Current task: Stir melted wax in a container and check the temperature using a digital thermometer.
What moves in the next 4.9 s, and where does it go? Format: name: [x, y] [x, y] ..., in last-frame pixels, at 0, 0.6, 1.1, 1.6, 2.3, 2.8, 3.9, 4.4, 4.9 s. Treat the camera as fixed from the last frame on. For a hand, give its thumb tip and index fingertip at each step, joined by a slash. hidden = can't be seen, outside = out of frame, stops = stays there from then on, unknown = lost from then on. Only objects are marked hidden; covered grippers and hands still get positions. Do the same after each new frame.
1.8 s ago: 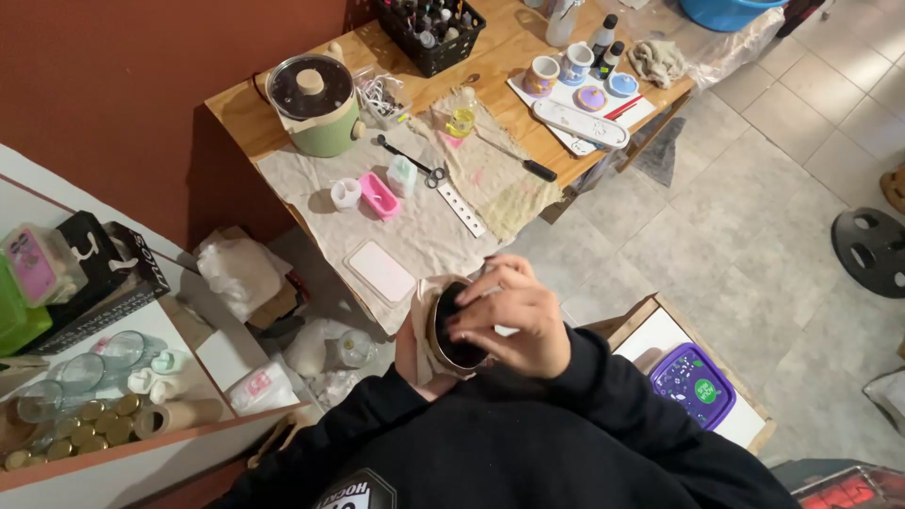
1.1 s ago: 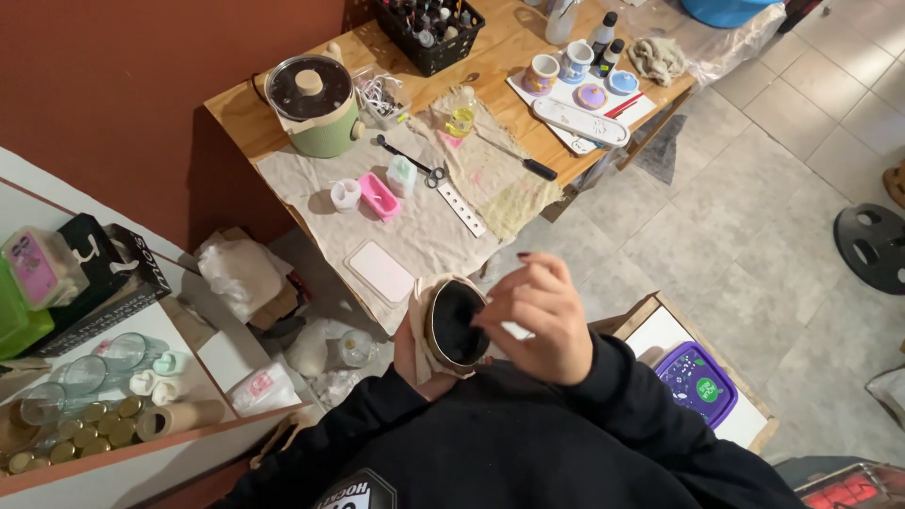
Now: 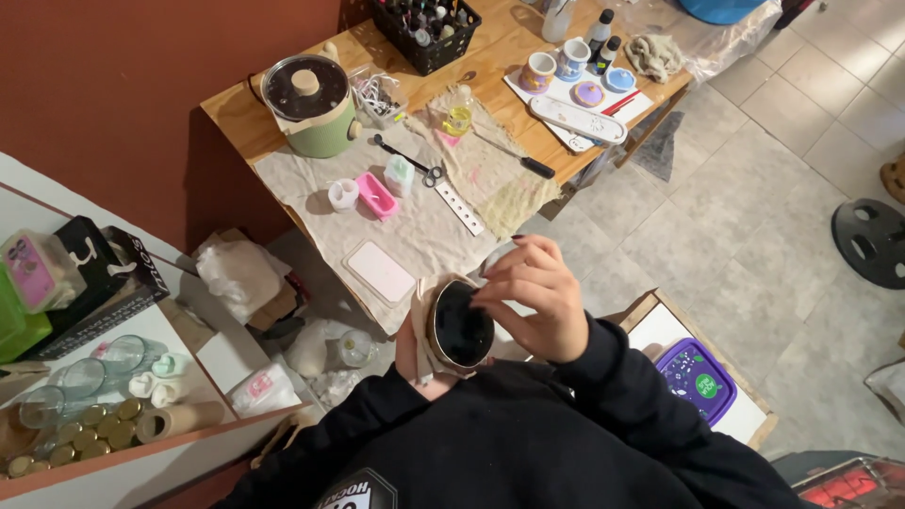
right hand: [478, 303]/[481, 297] [465, 303]/[465, 297] [461, 304]/[462, 302] [462, 308]/[461, 305] [465, 350]/[468, 346] [470, 348]/[473, 344] [476, 320]/[475, 312] [482, 320]/[480, 310] [480, 322]/[475, 316]

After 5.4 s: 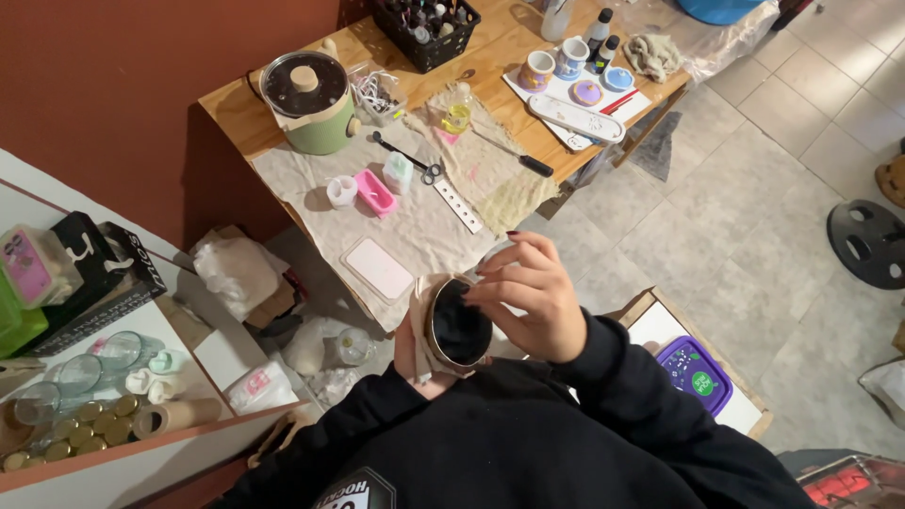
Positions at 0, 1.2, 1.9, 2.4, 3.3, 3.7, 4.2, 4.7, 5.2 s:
right hand: [475, 301]/[472, 295] [459, 345]/[456, 338] [474, 308]/[472, 297] [473, 304]/[469, 296] [479, 304]/[472, 300] [486, 325]/[477, 320] [484, 317]/[470, 313] [482, 311]/[472, 304] [478, 304]/[468, 296]

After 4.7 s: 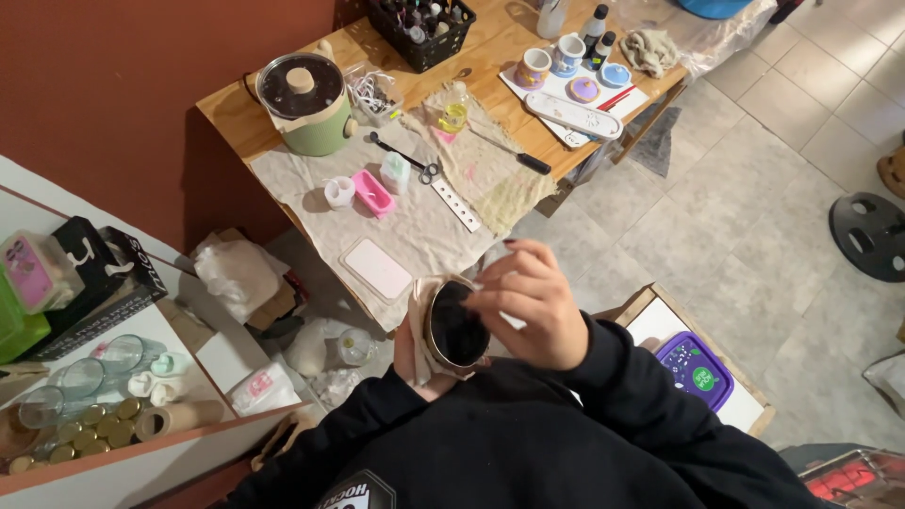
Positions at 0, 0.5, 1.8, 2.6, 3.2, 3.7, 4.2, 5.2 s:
right hand: [480, 308]/[470, 300] [476, 301]/[465, 293] [490, 297]/[479, 290] [491, 327]/[486, 324] [495, 306]/[485, 301] [482, 310]/[477, 305] [467, 315]/[461, 310] [479, 332]/[465, 329]

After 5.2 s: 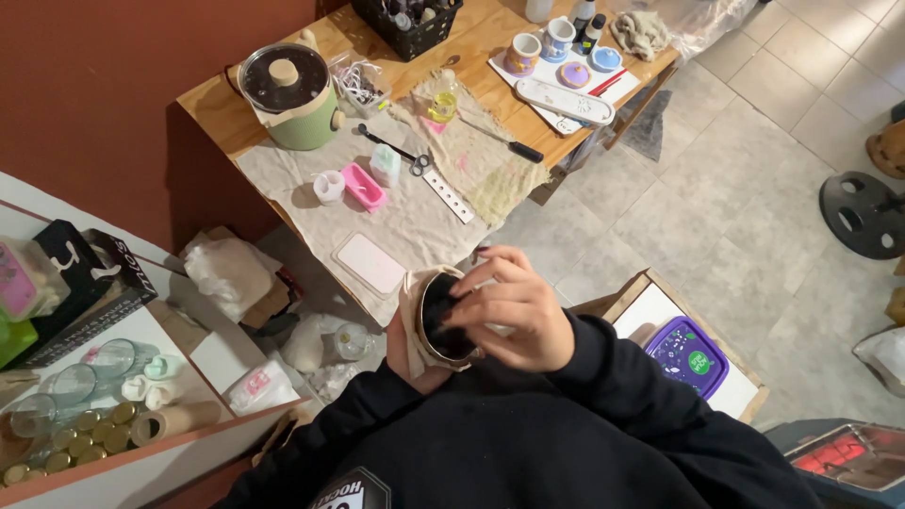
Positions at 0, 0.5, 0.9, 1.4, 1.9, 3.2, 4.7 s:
right hand: [468, 325]/[454, 322] [478, 326]/[463, 322] [473, 324]/[459, 316] [477, 324]/[461, 318] [484, 324]/[468, 316] [487, 306]/[472, 299] [478, 293]/[468, 287]

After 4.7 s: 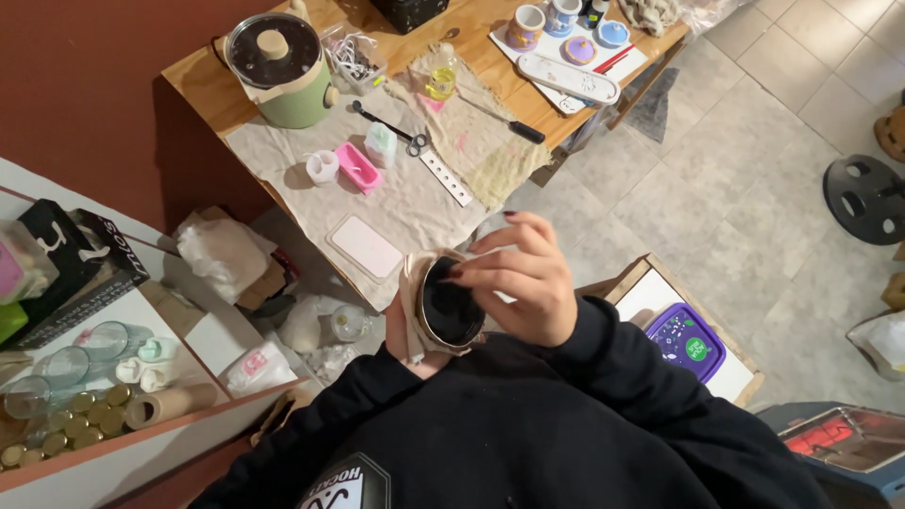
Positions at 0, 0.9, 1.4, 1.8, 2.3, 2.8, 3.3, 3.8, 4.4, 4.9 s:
wooden stirring stick: hidden hidden [447, 306] [453, 308] [456, 297] [456, 302] [455, 306] [470, 299] [443, 305] [458, 282]
left hand: [406, 271]/[450, 263] [405, 275]/[452, 266] [406, 274]/[452, 267] [409, 273]/[455, 269] [407, 275]/[455, 267] [409, 274]/[452, 265] [406, 274]/[456, 269] [396, 271]/[428, 260] [395, 275]/[436, 266] [394, 272]/[444, 258]
right hand: [471, 283]/[461, 278] [458, 301]/[453, 296] [469, 313]/[461, 309] [478, 307]/[468, 300] [480, 295]/[471, 292] [481, 303]/[468, 297] [478, 308]/[467, 299] [487, 302]/[473, 300] [463, 305]/[453, 303] [478, 271]/[468, 262]

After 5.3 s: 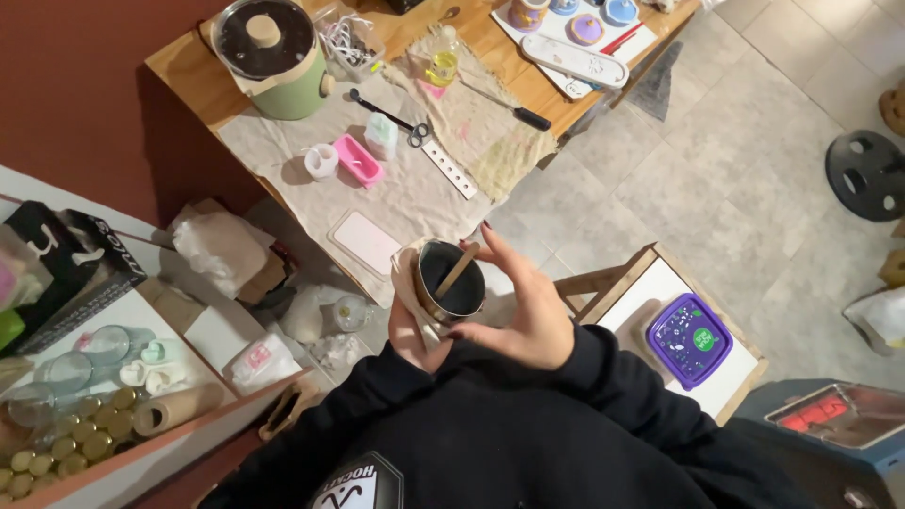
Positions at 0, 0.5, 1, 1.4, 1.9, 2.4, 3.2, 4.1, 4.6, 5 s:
metal can of dark wax: [447, 280] [448, 267] [510, 117] [493, 116] [479, 116] stops
wooden stirring stick: [457, 270] [457, 270] [515, 125] [495, 119] hidden hidden hidden hidden [230, 116] [230, 116]
small beige rag: [409, 290] [409, 265] [438, 222] [445, 212] [444, 220] hidden hidden hidden hidden hidden
left hand: [403, 271]/[434, 253] [408, 257]/[434, 250] [410, 222]/[425, 220] [448, 218]/[434, 221] [377, 296]/[379, 290] [298, 400]/[311, 387] [285, 424]/[289, 410] [286, 419]/[290, 405] [255, 412]/[260, 395] [258, 408]/[261, 392]
right hand: [455, 334]/[486, 224] [444, 296]/[474, 211] [508, 141]/[542, 74] [495, 135]/[511, 79] [484, 86]/[516, 20] outside outside outside outside outside

